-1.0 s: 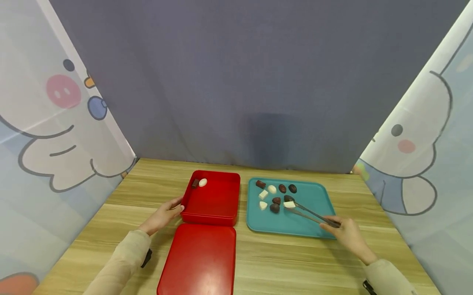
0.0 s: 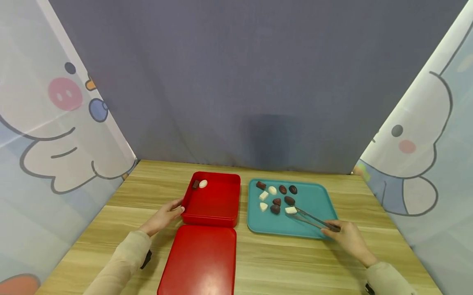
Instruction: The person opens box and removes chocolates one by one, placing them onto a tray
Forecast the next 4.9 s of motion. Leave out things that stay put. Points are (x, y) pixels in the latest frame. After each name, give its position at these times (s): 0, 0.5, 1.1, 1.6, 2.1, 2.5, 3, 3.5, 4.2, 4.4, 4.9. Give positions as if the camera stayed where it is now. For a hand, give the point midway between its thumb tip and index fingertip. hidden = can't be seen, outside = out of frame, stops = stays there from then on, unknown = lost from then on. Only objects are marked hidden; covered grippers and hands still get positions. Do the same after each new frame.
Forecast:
metal tongs: (315, 220) (315, 220) (315, 212) (290, 197) (258, 188) (234, 184) (219, 184) (211, 185) stops
right hand: (326, 231) (325, 232) (325, 222) (302, 207) (266, 196) (241, 191) (226, 189) (216, 189) stops

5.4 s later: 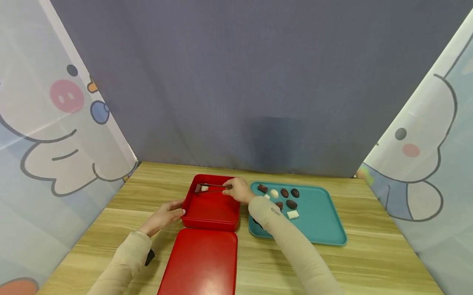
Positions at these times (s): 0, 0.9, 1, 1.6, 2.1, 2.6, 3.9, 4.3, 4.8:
metal tongs: (214, 188) (228, 185) (233, 186) (259, 191) (273, 194) (287, 196) (322, 204) (328, 209) (327, 210)
dark rectangular chocolate: (198, 188) (207, 182) (211, 183) (236, 184) (248, 188) (263, 188) (297, 194) (304, 198) (302, 199)
right hand: (220, 192) (236, 191) (242, 193) (268, 199) (283, 202) (297, 206) (334, 215) (341, 219) (339, 220)

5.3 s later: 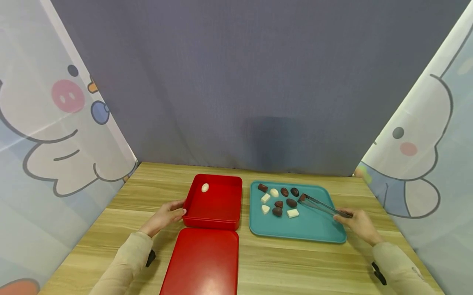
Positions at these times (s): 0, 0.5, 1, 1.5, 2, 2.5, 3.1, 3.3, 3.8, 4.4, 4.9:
metal tongs: (327, 208) (327, 207) (327, 204) (315, 196) (294, 186) (270, 182) (246, 185) (239, 186) (227, 187) (219, 188) (218, 187)
right hand: (338, 218) (338, 218) (340, 214) (327, 205) (305, 194) (278, 190) (254, 192) (246, 193) (234, 193) (225, 194) (223, 193)

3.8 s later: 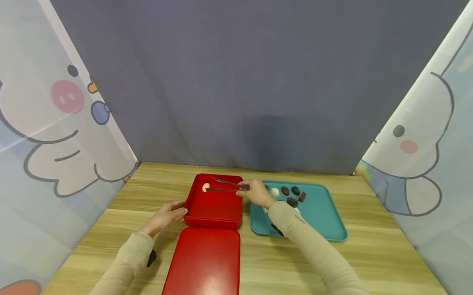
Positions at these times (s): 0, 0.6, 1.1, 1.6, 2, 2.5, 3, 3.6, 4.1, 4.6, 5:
metal tongs: (228, 186) (220, 187) (219, 187) (219, 188) (218, 189) (217, 188) (223, 188) (237, 187) (260, 185) (288, 188) (303, 190)
white oval chocolate: (205, 187) (205, 187) (205, 187) (205, 187) (204, 189) (204, 187) (205, 186) (217, 186) (238, 181) (266, 182) (280, 183)
right hand: (235, 192) (226, 193) (224, 193) (224, 193) (224, 193) (223, 193) (229, 193) (245, 193) (269, 192) (299, 196) (315, 198)

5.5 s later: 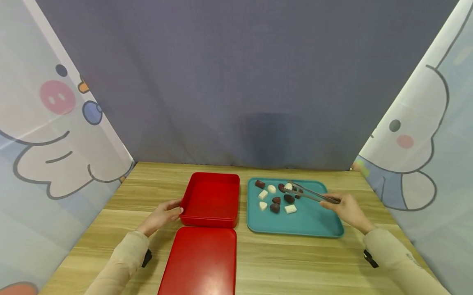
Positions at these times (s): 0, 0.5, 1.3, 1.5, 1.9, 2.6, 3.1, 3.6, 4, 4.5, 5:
metal tongs: (313, 193) (324, 203) (329, 211) (329, 212) (329, 212) (329, 211) (329, 210) (334, 205) (339, 198) (342, 199) (348, 199)
white oval chocolate: (288, 187) (298, 195) (304, 205) stops
right hand: (325, 203) (336, 212) (343, 222) (343, 222) (342, 222) (342, 222) (342, 221) (347, 215) (353, 211) (353, 210) (360, 211)

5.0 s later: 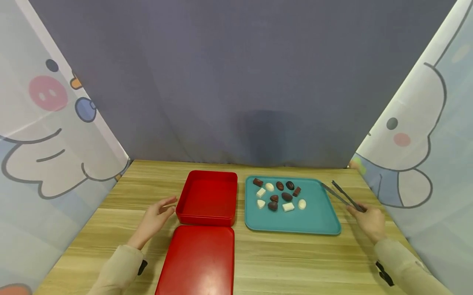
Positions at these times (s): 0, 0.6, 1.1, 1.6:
left hand: (171, 205) (174, 209) (177, 215) (177, 217)

